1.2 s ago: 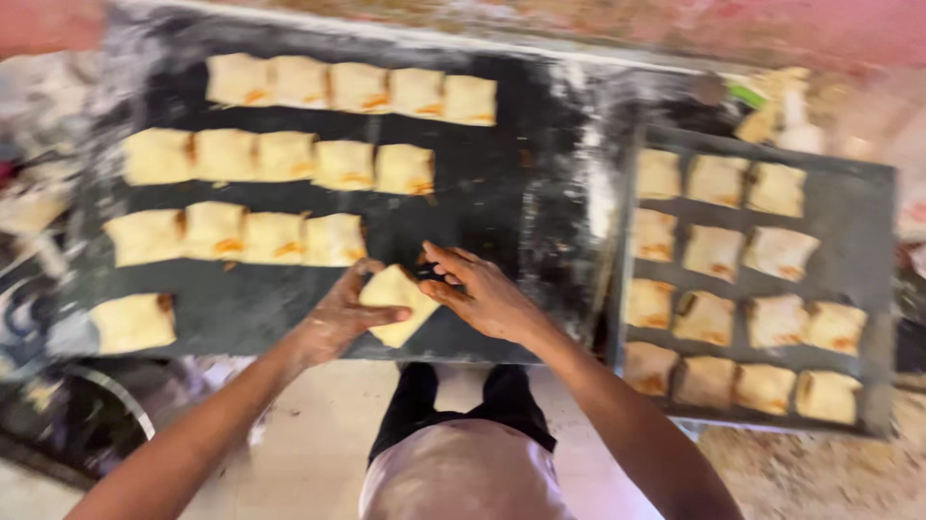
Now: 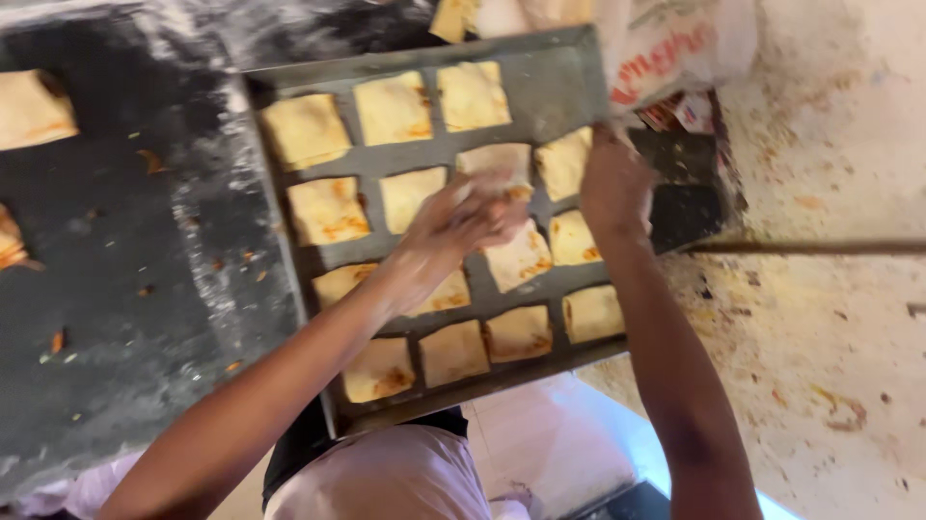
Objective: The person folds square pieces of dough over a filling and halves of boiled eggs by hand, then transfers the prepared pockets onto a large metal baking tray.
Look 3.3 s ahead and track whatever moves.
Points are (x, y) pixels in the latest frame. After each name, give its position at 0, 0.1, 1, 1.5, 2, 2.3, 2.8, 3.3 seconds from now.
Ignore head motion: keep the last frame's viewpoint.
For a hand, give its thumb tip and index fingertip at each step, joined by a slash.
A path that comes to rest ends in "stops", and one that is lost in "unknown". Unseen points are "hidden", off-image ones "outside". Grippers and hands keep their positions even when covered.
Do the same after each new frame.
folded dough pocket: (566, 162) (548, 159) (579, 144) stops
folded dough pocket: hidden hidden outside (45, 352) (507, 166) (568, 66) (545, 68) (545, 68)
large metal baking tray: (446, 234) (446, 234) (446, 234) (446, 234) (446, 234) (446, 234) (465, 208) (450, 218)
left hand: (494, 218)/(508, 174) (364, 260)/(371, 228) outside outside (524, 173)/(505, 119) (566, 42)/(562, 31) (344, 211)/(314, 166) (300, 314)/(277, 283)
right hand: (600, 148)/(603, 135) (571, 146)/(573, 121) (61, 299)/(86, 238) outside/(24, 286) (526, 141)/(520, 141) (605, 57)/(611, 36) (623, 166)/(647, 131) (597, 209)/(600, 195)

